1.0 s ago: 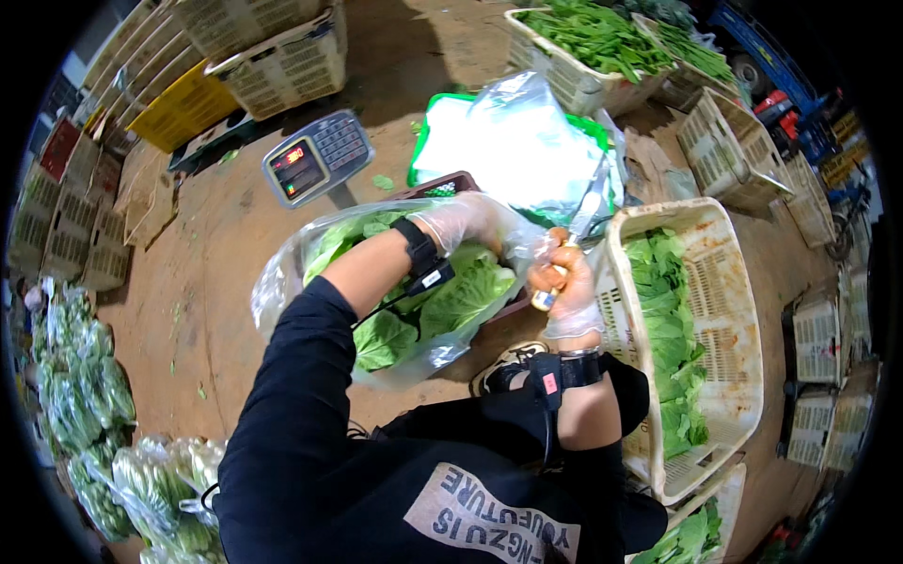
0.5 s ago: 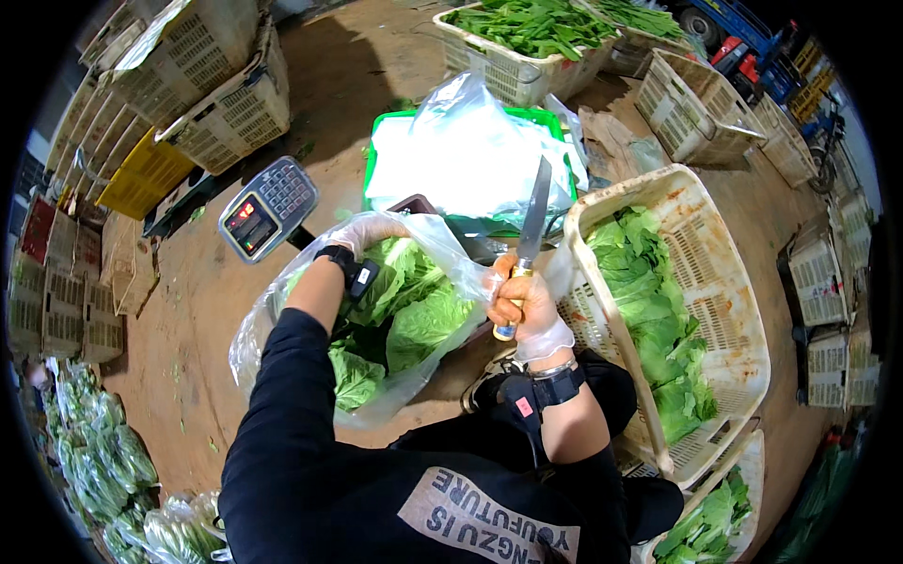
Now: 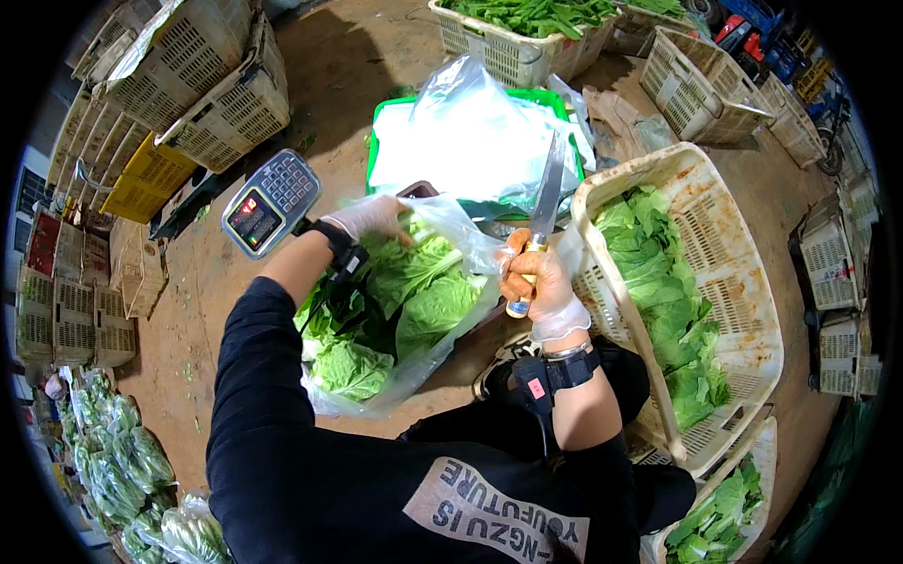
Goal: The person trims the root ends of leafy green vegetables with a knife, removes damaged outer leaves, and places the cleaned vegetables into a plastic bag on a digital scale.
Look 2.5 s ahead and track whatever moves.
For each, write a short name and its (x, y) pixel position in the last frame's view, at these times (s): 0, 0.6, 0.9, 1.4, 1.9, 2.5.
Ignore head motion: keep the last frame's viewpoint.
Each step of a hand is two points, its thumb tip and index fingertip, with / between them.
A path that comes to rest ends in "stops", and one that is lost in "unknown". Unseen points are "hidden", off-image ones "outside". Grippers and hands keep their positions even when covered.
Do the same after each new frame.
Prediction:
knife with yellow handle: (540, 228) (533, 224) (520, 221) (744, 337) (749, 391) (752, 401)
clear plastic bag of lettuce: (395, 307) (372, 312) (415, 319) (587, 257) stops
green lettuce head: (412, 262) (408, 268) (393, 269) hidden hidden hidden
left hand: (407, 244)/(411, 216) (403, 252)/(396, 226) (397, 258)/(391, 235) (500, 286)/(498, 301) (576, 214)/(567, 209) (581, 223)/(574, 216)
right hand: (517, 264)/(515, 252) (506, 266)/(506, 251) (487, 273)/(486, 272) (720, 357)/(716, 355) (730, 404)/(729, 408) (731, 416)/(730, 410)

